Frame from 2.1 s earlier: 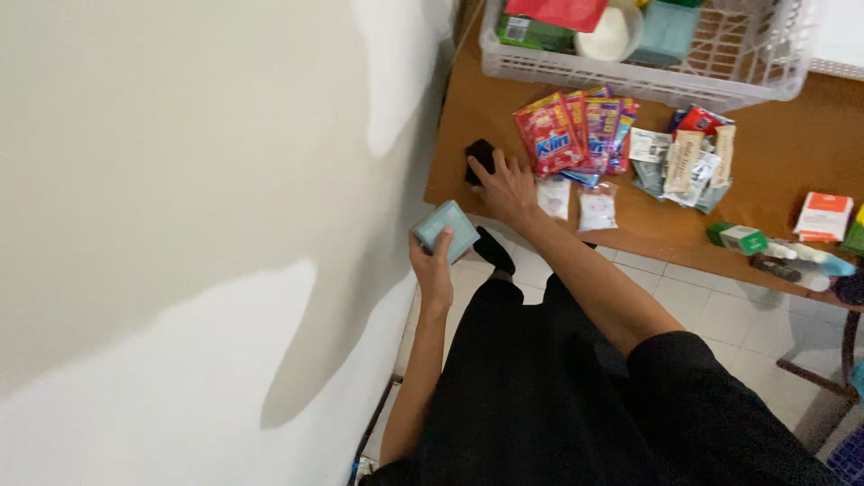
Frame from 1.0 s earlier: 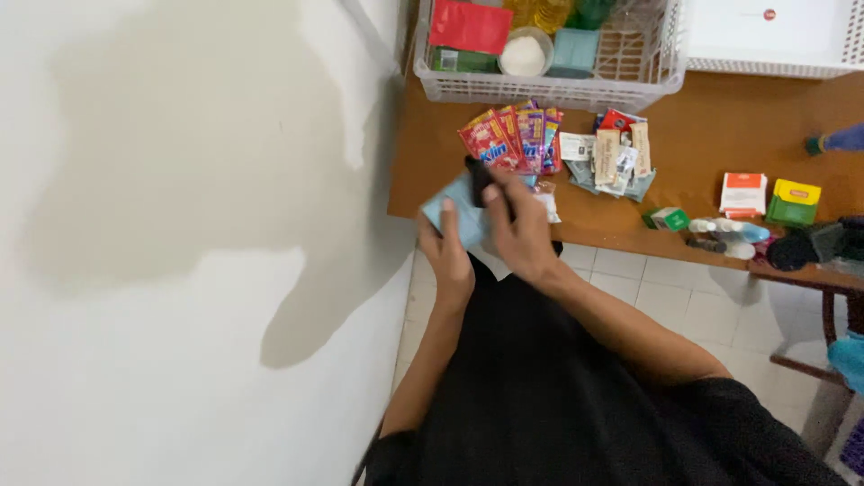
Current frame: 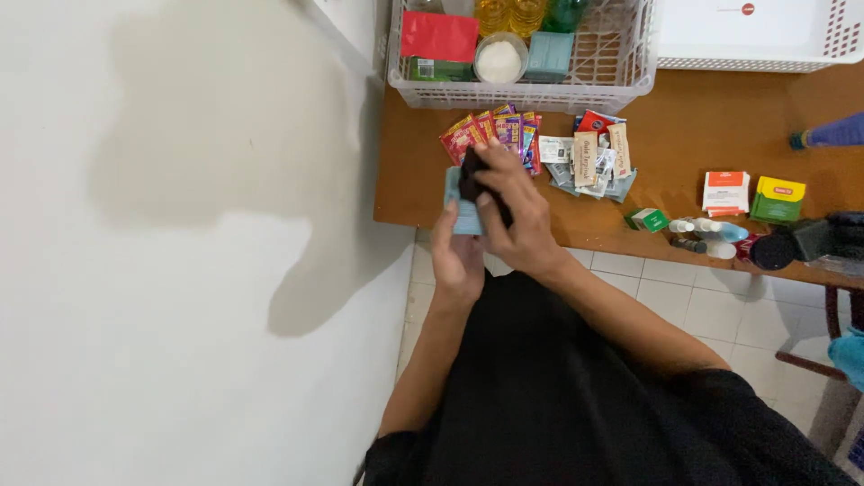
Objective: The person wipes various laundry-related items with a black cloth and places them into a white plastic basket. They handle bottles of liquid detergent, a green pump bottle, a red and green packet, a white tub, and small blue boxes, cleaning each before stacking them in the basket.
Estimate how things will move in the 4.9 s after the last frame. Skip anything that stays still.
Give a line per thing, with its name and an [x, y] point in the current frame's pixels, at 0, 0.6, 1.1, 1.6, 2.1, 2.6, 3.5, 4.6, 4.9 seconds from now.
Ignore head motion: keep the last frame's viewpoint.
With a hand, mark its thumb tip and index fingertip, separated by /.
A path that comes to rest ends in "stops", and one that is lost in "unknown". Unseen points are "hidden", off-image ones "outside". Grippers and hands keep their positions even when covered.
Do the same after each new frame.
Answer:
small light blue box: [463, 205] [467, 205] [467, 211] [466, 199] [460, 220] [458, 225] [489, 227] [451, 214] [410, 214]
black cloth: [481, 182] [495, 180] [505, 181] [502, 182] [474, 194] [456, 199] [507, 193] [481, 195] [420, 213]
left hand: [439, 212]/[462, 192] [454, 204]/[438, 181] [467, 205]/[447, 208] [458, 199]/[426, 179] [460, 207]/[454, 172] [439, 189]/[481, 189] [455, 202]/[488, 198] [428, 210]/[433, 201] [387, 227]/[414, 213]
right hand: [478, 201]/[474, 185] [503, 192]/[491, 173] [504, 185]/[498, 175] [516, 189]/[507, 164] [486, 211]/[478, 170] [477, 208]/[465, 176] [480, 180]/[489, 182] [487, 181]/[487, 178] [443, 260]/[410, 238]

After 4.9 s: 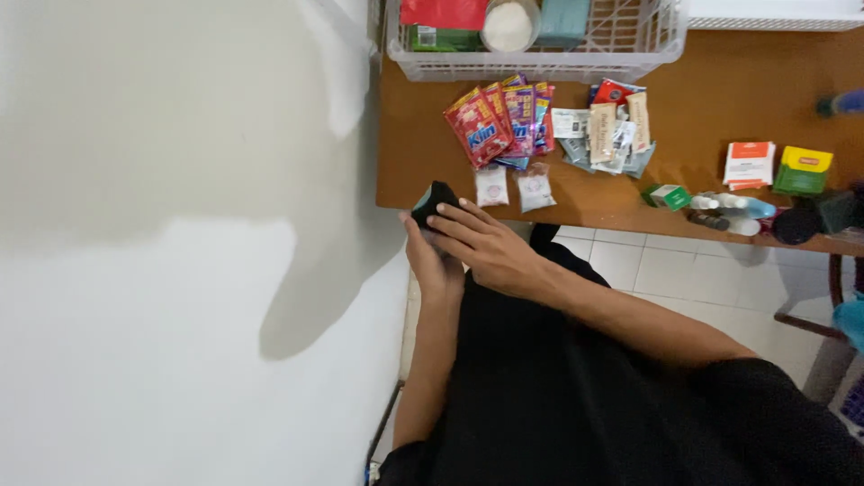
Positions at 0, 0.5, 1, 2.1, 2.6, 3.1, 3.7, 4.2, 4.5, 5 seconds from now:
small light blue box: [424, 203] [417, 236] [452, 187] [571, 25] stops
black cloth: [437, 204] [431, 150] [443, 161] [443, 161] [443, 161] [443, 161] [443, 161] [441, 151] [437, 164] [433, 191]
small clear packet of white powder: [491, 185] [491, 185] [491, 185] [491, 185] [491, 185] [498, 187] [494, 205] [405, 214] [397, 222] [446, 226]
left hand: [401, 220]/[429, 203] [381, 227]/[398, 222] [414, 164]/[432, 168] [585, 32]/[577, 12] outside [477, 183]/[479, 174] [476, 204]/[468, 196] [396, 207]/[409, 207] [380, 217]/[394, 211] [424, 200]/[441, 186]
right hand: [465, 256]/[429, 234] [447, 175]/[426, 148] [478, 163]/[480, 142] [598, 23]/[602, 6] outside [512, 185]/[518, 177] [492, 213]/[502, 212] [432, 189]/[437, 150] [445, 180]/[440, 169] [448, 225]/[444, 207]

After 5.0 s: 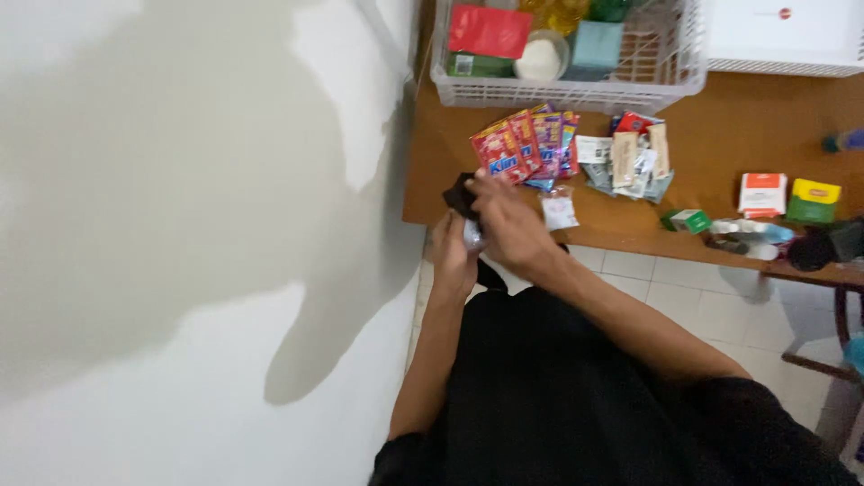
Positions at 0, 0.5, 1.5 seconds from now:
black cloth: [463, 197] [533, 216] [535, 230]
small clear packet of white powder: [473, 234] [553, 185] [564, 192]
left hand: [455, 205]/[470, 192] [509, 179]/[543, 179] [528, 184]/[555, 157]
right hand: [480, 228]/[478, 209] [566, 226]/[553, 205] [564, 245]/[556, 206]

